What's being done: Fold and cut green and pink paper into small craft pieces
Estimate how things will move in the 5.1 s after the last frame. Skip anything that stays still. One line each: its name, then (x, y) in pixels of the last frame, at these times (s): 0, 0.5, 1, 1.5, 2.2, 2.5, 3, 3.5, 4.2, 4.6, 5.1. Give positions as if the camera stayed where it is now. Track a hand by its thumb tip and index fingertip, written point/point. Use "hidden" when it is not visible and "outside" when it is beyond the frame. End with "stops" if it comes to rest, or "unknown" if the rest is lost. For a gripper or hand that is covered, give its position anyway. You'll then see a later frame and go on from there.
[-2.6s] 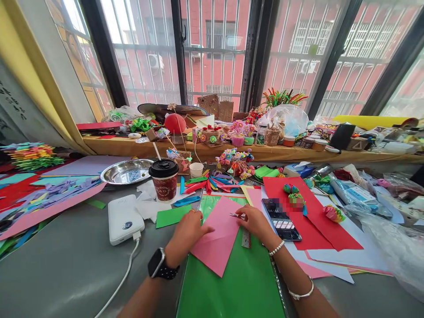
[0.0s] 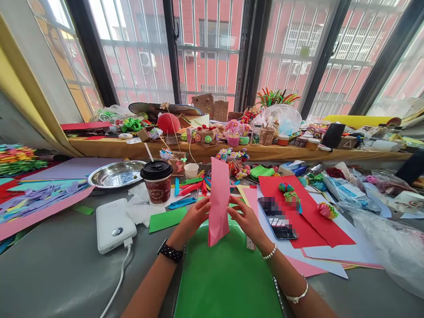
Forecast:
pink paper sheet: (219, 201) (223, 209) (224, 200) (219, 202) (228, 217) (230, 213) (222, 202) (229, 200) (219, 196) (219, 188) (233, 188)
left hand: (213, 204)/(220, 198) (222, 210)/(226, 195) (215, 205)/(223, 193) (215, 205)/(222, 193) (219, 209)/(222, 210) (216, 212)/(216, 214) (215, 202)/(214, 205) (231, 204)/(224, 209) (187, 198)/(185, 202) (192, 200)/(193, 198) (209, 195)/(205, 175)
right hand: (229, 209)/(227, 196) (223, 221)/(223, 196) (230, 215)/(222, 199) (229, 216)/(222, 198) (238, 203)/(239, 210) (241, 201)/(241, 209) (236, 205)/(236, 193) (223, 219)/(233, 181) (256, 199)/(251, 193) (252, 178)/(260, 159) (244, 165)/(239, 165)

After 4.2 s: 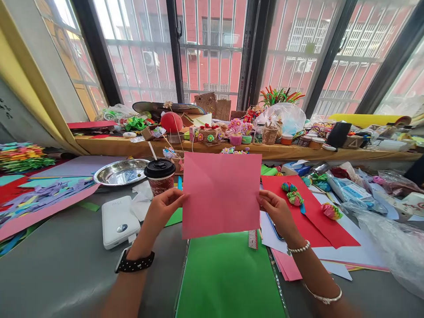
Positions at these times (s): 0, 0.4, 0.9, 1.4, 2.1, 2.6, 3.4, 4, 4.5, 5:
pink paper sheet: (221, 194) (222, 187) (236, 186) (240, 193) (242, 198) (244, 200) (245, 202) (240, 234) (227, 277) (230, 283)
left hand: (190, 197)/(188, 200) (195, 198)/(196, 196) (212, 194)/(208, 174) (230, 176)/(230, 175) (235, 178)/(235, 173) (236, 178)/(236, 174) (237, 178)/(237, 175) (230, 193)/(232, 196) (225, 224)/(223, 228) (226, 224)/(225, 227)
right hand: (258, 198)/(253, 192) (254, 177)/(263, 158) (247, 164)/(242, 164) (243, 174)/(236, 171) (244, 176)/(237, 171) (245, 175)/(237, 172) (246, 174)/(237, 172) (245, 193)/(242, 197) (232, 224)/(233, 229) (233, 223)/(233, 228)

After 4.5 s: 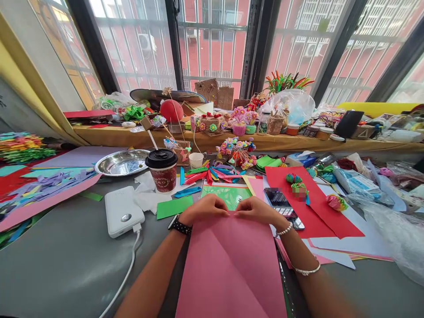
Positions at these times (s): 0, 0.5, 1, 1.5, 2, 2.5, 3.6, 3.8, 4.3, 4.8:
pink paper sheet: (231, 265) (234, 271) (237, 275) (238, 273) (238, 272) (236, 261) (237, 261) (237, 261) (238, 267) (240, 269)
right hand: (236, 215)/(237, 219) (237, 214)/(237, 219) (237, 217)/(241, 222) (238, 213)/(244, 220) (239, 209)/(244, 218) (236, 211)/(238, 216) (236, 205)/(235, 213) (236, 207)/(235, 213) (237, 215)/(240, 219) (237, 215)/(242, 218)

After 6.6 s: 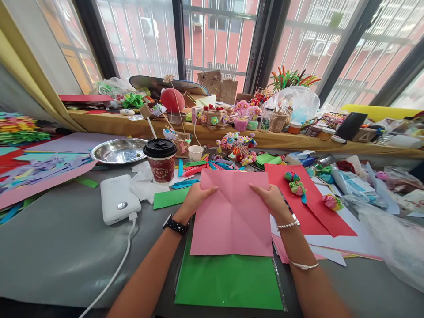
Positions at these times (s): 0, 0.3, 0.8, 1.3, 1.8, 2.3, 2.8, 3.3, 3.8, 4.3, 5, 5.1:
pink paper sheet: (232, 212) (233, 212) (233, 211) (234, 213) (233, 211) (233, 212) (227, 196) (217, 172) (222, 179) (220, 215) (222, 233) (222, 237)
left hand: (219, 188)/(217, 186) (220, 187)/(217, 187) (219, 186)/(218, 186) (221, 186)/(219, 188) (219, 187)/(218, 187) (219, 187)/(217, 187) (209, 179)/(207, 177) (194, 172)/(190, 168) (188, 168)/(171, 151) (250, 179)/(259, 155) (227, 182)/(222, 182) (223, 186)/(216, 188)
right hand: (251, 185)/(250, 187) (251, 185)/(250, 185) (253, 183)/(252, 185) (253, 185)/(252, 187) (252, 186)/(250, 187) (251, 187)/(251, 186) (254, 184)/(251, 183) (243, 191)/(240, 189) (251, 184)/(246, 183) (249, 191)/(244, 195) (244, 198)/(243, 201) (243, 198)/(242, 201)

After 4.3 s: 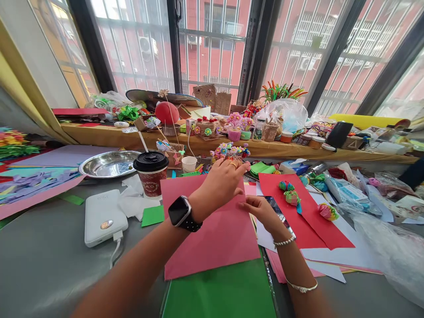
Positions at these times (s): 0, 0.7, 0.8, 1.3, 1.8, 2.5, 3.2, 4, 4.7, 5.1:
pink paper sheet: (212, 231) (214, 252) (214, 256) (217, 263) (216, 267) (220, 270) (224, 276) (223, 281) stops
left hand: (241, 192)/(250, 168) (219, 195)/(215, 195) (215, 200)/(208, 202) (230, 210)/(234, 204) (227, 209)/(228, 212) (228, 209)/(229, 212) (226, 217)/(226, 221) stops
right hand: (241, 205)/(237, 208) (237, 212)/(237, 215) (236, 212)/(235, 215) (234, 213)/(232, 218) (233, 213)/(230, 218) (235, 211)/(232, 216) (230, 217)/(229, 222) (231, 216)/(231, 223) (229, 216)/(228, 222) (231, 215)/(233, 222)

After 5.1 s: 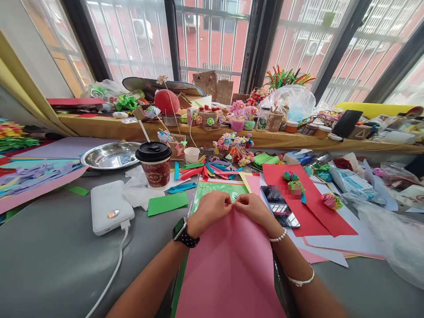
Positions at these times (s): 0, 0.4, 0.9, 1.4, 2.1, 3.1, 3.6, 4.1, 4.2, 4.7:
pink paper sheet: (229, 265) (232, 264) (232, 272) (232, 274) (240, 271) (218, 244) (215, 249) (194, 250) (196, 250) (212, 248)
metal ruler: hidden hidden hidden hidden hidden hidden hidden (251, 207) (251, 201) (253, 194)
left hand: (228, 205)/(229, 209) (230, 203)/(229, 207) (230, 213)/(224, 217) (230, 213)/(228, 215) (228, 217)/(224, 220) (185, 194)/(171, 178) (185, 228)/(184, 228) (168, 218)/(160, 206) (170, 221)/(161, 204) (189, 211)/(187, 193)
right hand: (236, 204)/(238, 211) (235, 202)/(236, 209) (236, 214)/(243, 219) (236, 213)/(242, 219) (238, 217)/(240, 222) (253, 230)/(248, 217) (255, 232)/(246, 224) (256, 228)/(241, 217) (259, 219)/(244, 209) (276, 200)/(270, 191)

